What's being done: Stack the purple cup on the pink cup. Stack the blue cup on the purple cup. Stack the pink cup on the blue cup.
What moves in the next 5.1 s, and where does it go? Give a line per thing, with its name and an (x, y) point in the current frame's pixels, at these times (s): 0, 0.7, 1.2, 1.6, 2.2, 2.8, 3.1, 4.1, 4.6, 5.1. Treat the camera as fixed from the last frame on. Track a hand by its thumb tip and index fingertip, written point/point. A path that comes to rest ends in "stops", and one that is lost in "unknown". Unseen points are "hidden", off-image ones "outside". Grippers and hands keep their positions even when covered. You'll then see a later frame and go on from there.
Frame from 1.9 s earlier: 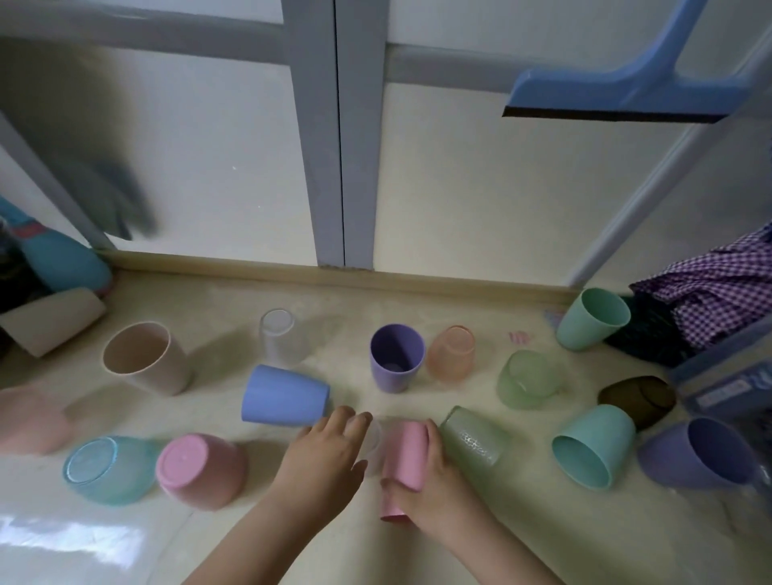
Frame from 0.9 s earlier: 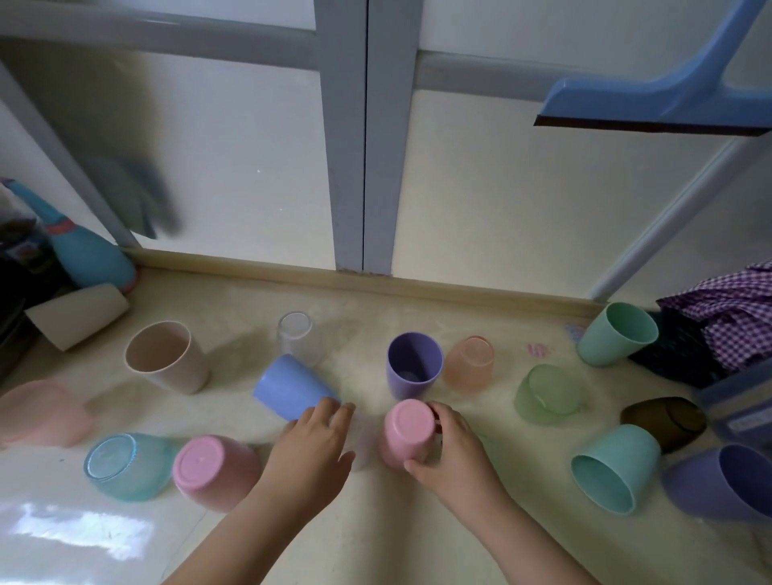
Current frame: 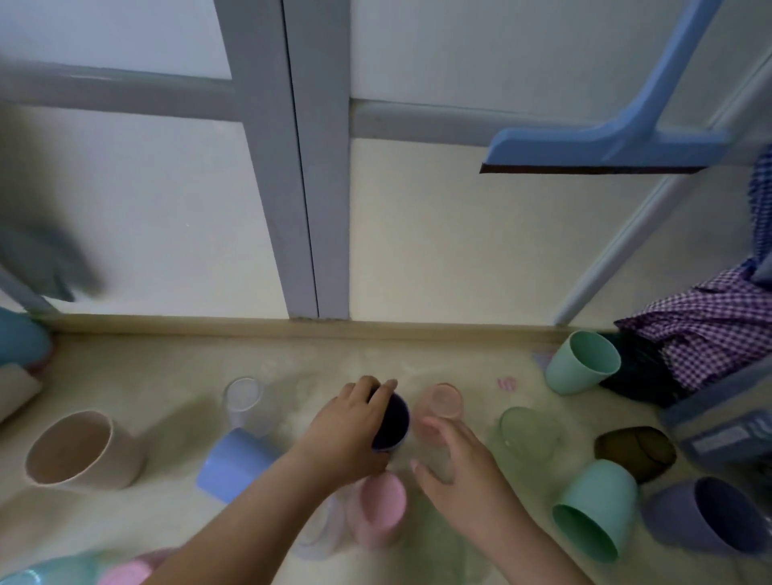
purple plastic cup: (388, 421) (407, 437) (400, 470) (376, 491) (373, 514) stops
blue plastic cup: (238, 466) (238, 466) (238, 466) (238, 466) (247, 478) (256, 470) (247, 424) (378, 485) (379, 503) (379, 503)
pink plastic cup: (135, 571) (135, 571) (135, 571) (135, 571) (135, 571) (135, 571) (135, 571) (135, 571) outside (141, 537)
left hand: (392, 448)/(395, 372) (402, 506)/(373, 424) (351, 509)/(320, 450) (296, 546)/(275, 496) (214, 480)/(199, 437) (200, 460)/(194, 470) (179, 439)/(174, 451) (268, 530)/(263, 507) outside/(114, 546) outside/(124, 476)
right hand: (408, 459)/(415, 415) (426, 435)/(430, 415) (382, 527)/(405, 420) (363, 547)/(371, 457) (246, 506)/(253, 437) (248, 484)/(259, 423) (255, 461)/(279, 385) (363, 533)/(366, 424) outside/(173, 516) outside/(208, 503)

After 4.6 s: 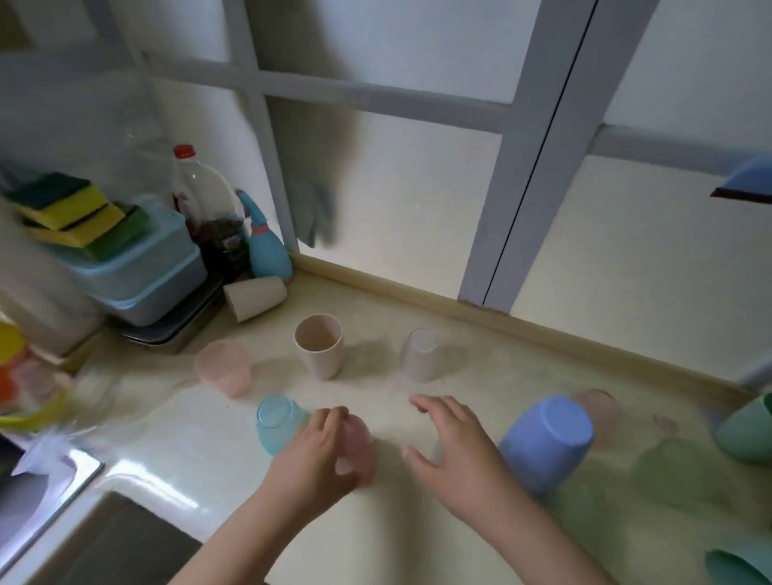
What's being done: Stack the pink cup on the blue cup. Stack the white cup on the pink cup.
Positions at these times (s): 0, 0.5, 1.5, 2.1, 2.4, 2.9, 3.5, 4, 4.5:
pink plastic cup: (353, 449) (374, 395) (565, 422) (559, 448) stops
off-white plastic cup: (320, 345) (320, 345) (320, 345) (320, 345) (319, 338) (336, 307) (392, 341) (606, 347) (610, 414)
left hand: (364, 465)/(350, 400) (375, 404)/(383, 350) (592, 438)/(571, 365) (271, 358)/(271, 331) (227, 345)/(231, 324) (280, 315)/(279, 317) (372, 313)/(376, 301) (678, 352)/(642, 285) (745, 418)/(712, 338)
right hand: (400, 440)/(405, 388) (395, 441)/(418, 394) (606, 478)/(614, 432) (317, 382)/(338, 329) (289, 346)/(331, 301) (301, 307)/(350, 267) (364, 379)/(414, 327) (670, 429)/(681, 390) (694, 522)/(706, 485)

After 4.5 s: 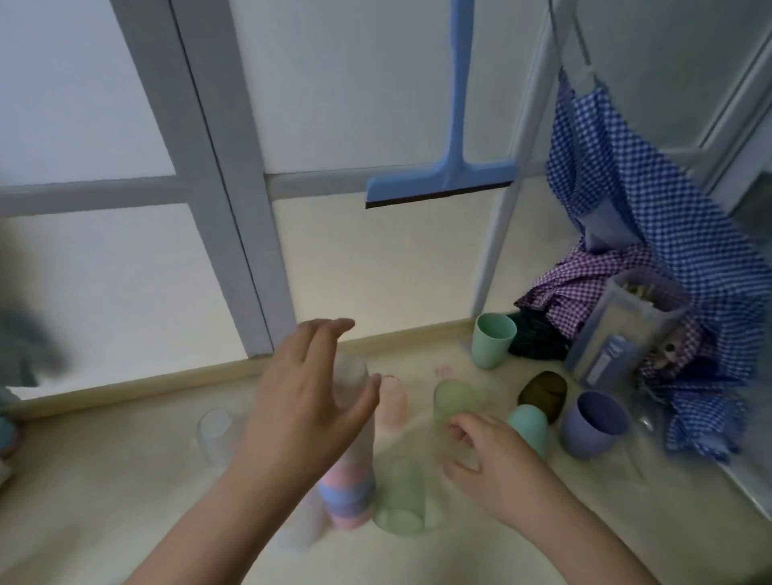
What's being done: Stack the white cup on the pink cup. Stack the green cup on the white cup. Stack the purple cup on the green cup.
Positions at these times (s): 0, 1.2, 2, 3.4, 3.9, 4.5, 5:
off-white plastic cup: (351, 410) (337, 444) stops
mint green plastic cup: (527, 428) (503, 383) (325, 355) (331, 407) stops
purple plastic cup: (594, 423) (594, 423) hidden (571, 429) (503, 363) (339, 268) (322, 334)
left hand: (382, 381)/(357, 327) (495, 405)/(478, 387) (253, 394)/(238, 378) (535, 416)/(520, 397) (511, 333)/(474, 347) (396, 280)/(314, 198) (351, 326)/(286, 264)
right hand: (433, 453)/(435, 418) (492, 391)/(509, 370) (303, 393)/(322, 318) (567, 422)/(588, 389) (529, 406)/(556, 334) (421, 412)/(421, 377) (424, 421)/(419, 389)

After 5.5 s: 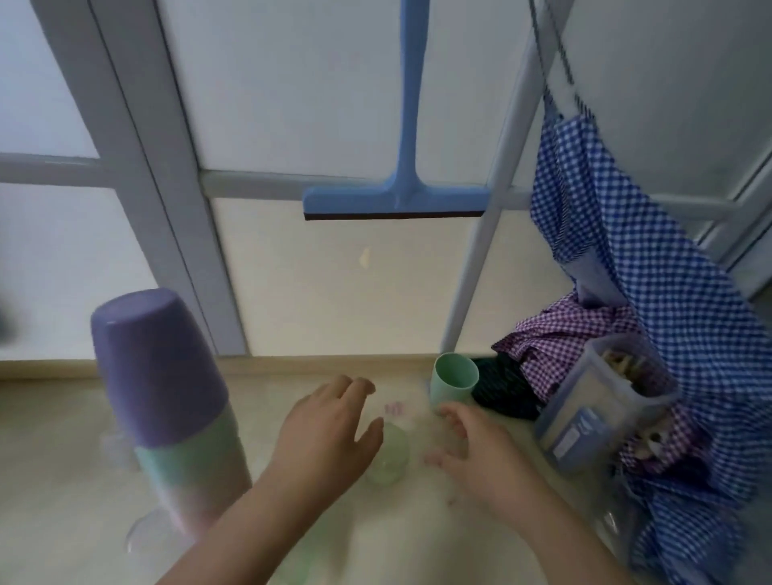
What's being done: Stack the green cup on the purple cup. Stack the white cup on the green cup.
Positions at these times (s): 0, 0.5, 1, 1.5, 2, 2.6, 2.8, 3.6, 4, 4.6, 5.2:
mint green plastic cup: (454, 381) (443, 378) (427, 384) (314, 411) (124, 316) (102, 341) stops
off-white plastic cup: outside outside outside outside outside outside outside outside outside outside (129, 255)
left hand: (385, 422)/(374, 392) (370, 401)/(358, 379) (391, 385)/(397, 410) (339, 420)/(280, 340) (140, 299)/(87, 239) outside outside outside outside outside outside
right hand: (424, 448)/(433, 402) (425, 381)/(455, 348) (416, 404)/(448, 335) (299, 515)/(342, 402) (214, 525)/(207, 483) outside outside outside outside unknown

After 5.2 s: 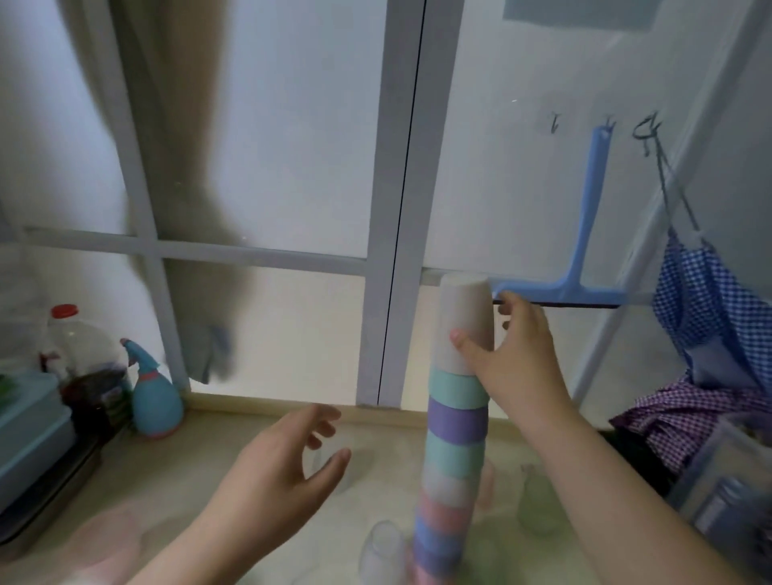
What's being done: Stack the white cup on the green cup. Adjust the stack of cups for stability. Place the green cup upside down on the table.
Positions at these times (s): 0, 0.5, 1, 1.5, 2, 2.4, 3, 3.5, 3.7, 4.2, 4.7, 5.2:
pink plastic cup: (429, 578) (433, 570) (436, 563) (439, 556) (438, 558) (438, 564) (438, 576) (439, 580) (440, 582) (438, 583) (429, 577) (429, 577)
purple plastic cup: (435, 561) (435, 547) (435, 534) (435, 522) (436, 527) (439, 538) (440, 557) (440, 564) (442, 565) (441, 567) (435, 563) (435, 563)
blue plastic cup: (439, 542) (433, 507) (427, 477) (429, 486) (433, 494) (441, 513) (444, 538) (444, 549) (445, 551) (444, 551) (438, 548) (438, 548)
pink plastic cup: (445, 516) (445, 516) (424, 446) (424, 453) (430, 462) (443, 487) (449, 518) (449, 532) (450, 534) (451, 536) (444, 530) (444, 530)
off-white plastic cup: (450, 487) (450, 487) (417, 417) (417, 423) (429, 433) (447, 461) (457, 501) (457, 514) (458, 517) (458, 522) (452, 511) (452, 511)
mint green plastic cup: (454, 456) (454, 456) (422, 388) (420, 395) (425, 409) (451, 441) (468, 486) (468, 497) (470, 499) (467, 506) (462, 488) (462, 488)
purple plastic cup: (457, 422) (457, 422) (418, 363) (422, 366) (432, 379) (459, 418) (472, 447) (467, 455) (468, 455) (469, 465) stops
mint green plastic cup: (460, 390) (460, 390) (411, 332) (414, 335) (429, 345) (455, 380) (475, 425) (471, 434) (472, 435) (476, 434) (484, 434) (484, 434)
off-white plastic cup: (464, 323) (443, 309) (404, 288) (411, 291) (430, 292) (470, 316) (497, 348) (504, 358) (504, 358) (506, 363) stops
left hand: (350, 459)/(346, 418) (311, 528)/(305, 497) (399, 323)/(390, 324) (419, 334)/(399, 333) (443, 352)/(423, 334) (476, 394)/(453, 358) (503, 470)/(479, 411) (506, 480)/(481, 424) (502, 478)/(487, 428) (493, 494)/(458, 430) (395, 523)/(389, 493) (341, 578)/(338, 550)
right hand: (454, 329)/(495, 296) (364, 529)/(361, 482) (390, 383)/(414, 340) (421, 389)/(440, 353) (427, 380)/(455, 346) (447, 346)/(463, 324) (469, 388)/(488, 359) (479, 403)/(495, 373) (479, 405)/(493, 371) (478, 442)/(510, 379) (459, 573)/(469, 552) outside

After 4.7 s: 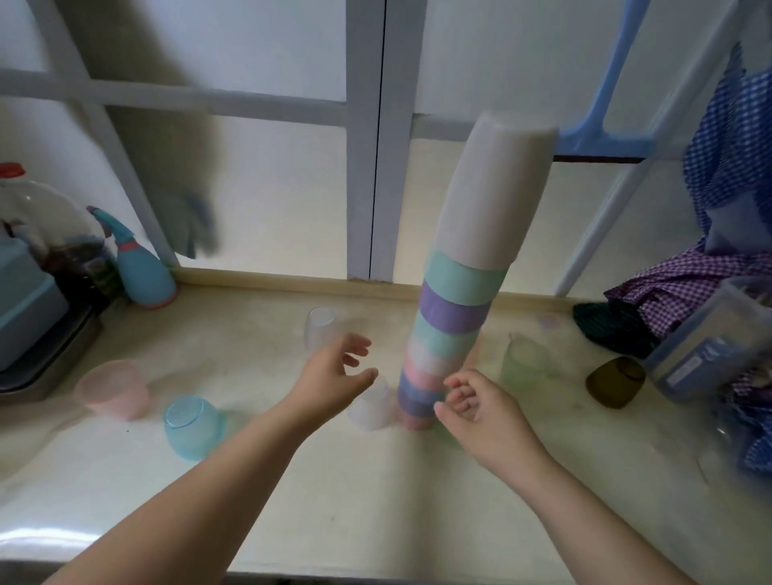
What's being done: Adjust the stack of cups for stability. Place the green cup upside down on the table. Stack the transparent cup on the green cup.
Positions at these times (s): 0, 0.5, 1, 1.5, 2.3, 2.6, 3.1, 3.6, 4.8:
translucent green textured cup: (464, 417) (464, 417) (464, 417) (464, 417) (479, 411) (529, 403) (513, 417) (523, 431) (523, 431)
translucent pale green cup: (526, 363) (526, 363) (526, 363) (526, 363) (526, 363) (526, 363) (521, 360) (525, 344) (516, 412)
left hand: (376, 368)/(371, 344) (327, 412)/(324, 392) (340, 427)/(339, 406) (434, 440)/(436, 423) (472, 429)/(467, 419) (562, 418)/(536, 401) (534, 440)/(501, 399) (531, 370)/(502, 359) (546, 410)/(511, 374)
right hand: (434, 407)/(444, 390) (362, 449)/(361, 420) (370, 454)/(370, 430) (482, 432)/(493, 423) (480, 412)/(483, 429) (538, 438)/(535, 407) (528, 376)/(525, 328) (539, 361)/(545, 324) (617, 378)/(630, 353)

